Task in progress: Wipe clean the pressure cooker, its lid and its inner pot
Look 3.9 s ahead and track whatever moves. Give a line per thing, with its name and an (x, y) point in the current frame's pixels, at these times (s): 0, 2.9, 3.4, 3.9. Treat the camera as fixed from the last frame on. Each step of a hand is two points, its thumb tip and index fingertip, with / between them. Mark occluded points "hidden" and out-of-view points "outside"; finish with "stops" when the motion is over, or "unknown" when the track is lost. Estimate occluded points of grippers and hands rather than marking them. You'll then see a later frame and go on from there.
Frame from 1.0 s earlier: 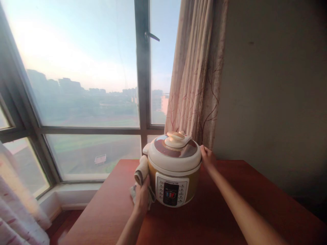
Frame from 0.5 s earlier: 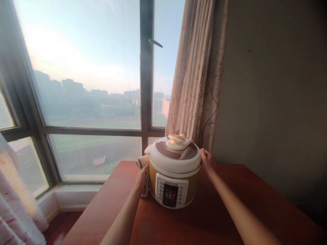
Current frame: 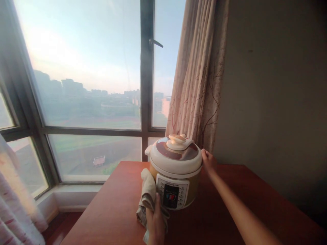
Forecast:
beige cleaning cloth: (148, 197) hidden (141, 181) (163, 195)
yellow and white pressure cooker body: (174, 186) (174, 186) (174, 194) (175, 194)

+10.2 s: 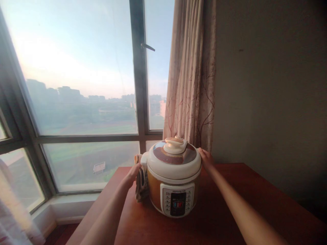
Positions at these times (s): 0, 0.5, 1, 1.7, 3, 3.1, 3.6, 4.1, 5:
beige cleaning cloth: (141, 181) (141, 162) (142, 164) (143, 164) (142, 163) (143, 163) (142, 163) (141, 165) (154, 147)
yellow and white pressure cooker body: (173, 193) (173, 193) (172, 193) (172, 193) (172, 190) (173, 191) (173, 190) (173, 191) (173, 186)
white and brown cooker lid: (174, 156) (174, 156) (174, 156) (174, 157) (240, 204) (239, 208) (238, 209) (237, 212) (239, 213)
left hand: (145, 162)/(145, 162) (147, 153)/(147, 153) (145, 156)/(148, 153) (146, 156)/(147, 153) (146, 156)/(147, 154) (146, 156)/(147, 154) (146, 156)/(147, 153) (144, 154)/(147, 157) (152, 153)/(152, 150)
right hand: (198, 147)/(196, 155) (198, 147)/(196, 155) (197, 144)/(196, 149) (165, 144)/(169, 143) (233, 181)/(233, 178) (231, 184)/(231, 180) (229, 189)/(230, 185) (226, 189)/(229, 187) (194, 155)/(194, 156)

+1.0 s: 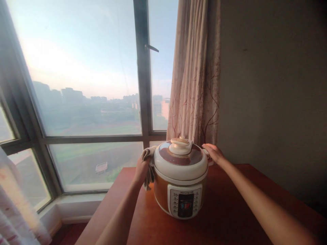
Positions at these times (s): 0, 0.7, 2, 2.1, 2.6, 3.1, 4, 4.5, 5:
beige cleaning cloth: (148, 165) (149, 164) (148, 163) (149, 163) (148, 163) (147, 165) (159, 147) (160, 142) (160, 140)
yellow and white pressure cooker body: (179, 193) (179, 194) (180, 191) (181, 191) (180, 191) (180, 191) (180, 187) (179, 178) (178, 172)
white and brown cooker lid: (180, 157) (180, 157) (248, 206) (247, 210) (246, 211) (245, 214) (248, 215) stops
dark metal inner pot: hidden hidden (179, 159) (179, 159) (179, 159) (179, 159) (179, 156) (178, 151) (176, 147)
left hand: (151, 156)/(153, 153) (151, 156)/(153, 153) (152, 157)/(152, 154) (152, 157)/(152, 154) (152, 156)/(152, 153) (150, 155)/(152, 157) (158, 153)/(157, 150) (159, 147)/(158, 145) (160, 144)/(159, 141)
right hand: (203, 145)/(201, 149) (170, 144)/(174, 143) (240, 182)/(240, 179) (238, 185)/(237, 181) (235, 190)/(236, 186) (233, 190)/(236, 188) (200, 156)/(199, 156) (196, 151)/(196, 151) (192, 147)/(194, 146)

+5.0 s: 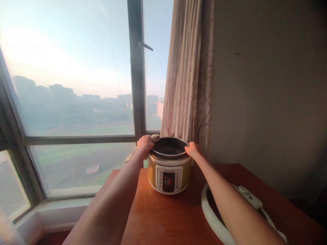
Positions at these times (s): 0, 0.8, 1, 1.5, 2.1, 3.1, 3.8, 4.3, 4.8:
beige cleaning cloth: (153, 140) (147, 127) (142, 125) (125, 199) (137, 209) hidden (179, 209) (183, 230) outside
yellow and white pressure cooker body: (169, 174) (172, 166) stops
dark metal inner pot: (169, 148) (171, 136) (171, 132) (175, 216) (175, 227) (182, 239) (182, 239) (182, 239) (177, 232)
left hand: (153, 145)/(152, 142) (151, 126)/(147, 124) (148, 118)/(143, 118) (130, 191)/(131, 186) (136, 213)/(139, 212) unknown
right hand: (185, 148)/(188, 147) (188, 128)/(189, 130) (193, 124)/(192, 126) (209, 196)/(205, 181) (205, 222)/(204, 207) (202, 195)/(196, 184) (200, 208)/(194, 204) unknown

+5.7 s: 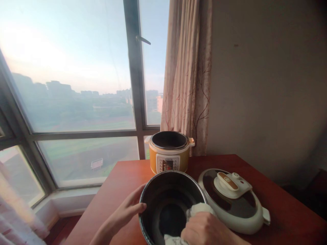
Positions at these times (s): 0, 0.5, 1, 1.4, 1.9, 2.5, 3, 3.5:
beige cleaning cloth: (192, 222) (192, 221) (191, 223) (191, 223) (190, 224) (185, 230) (193, 224) (192, 223)
left hand: (148, 203)/(155, 186) (150, 212)/(147, 196) unknown
right hand: (181, 237)/(190, 244) (179, 232)/(188, 243) (178, 231)/(185, 244) (180, 231)/(188, 242) (178, 226)/(184, 241) (178, 229)/outside (179, 236)/(192, 244) (174, 236)/(188, 239)

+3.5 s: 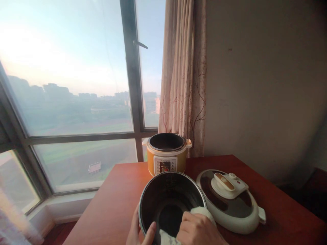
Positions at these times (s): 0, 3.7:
beige cleaning cloth: (189, 225) (182, 222)
right hand: (172, 238)/(186, 241) (166, 236)/(179, 240)

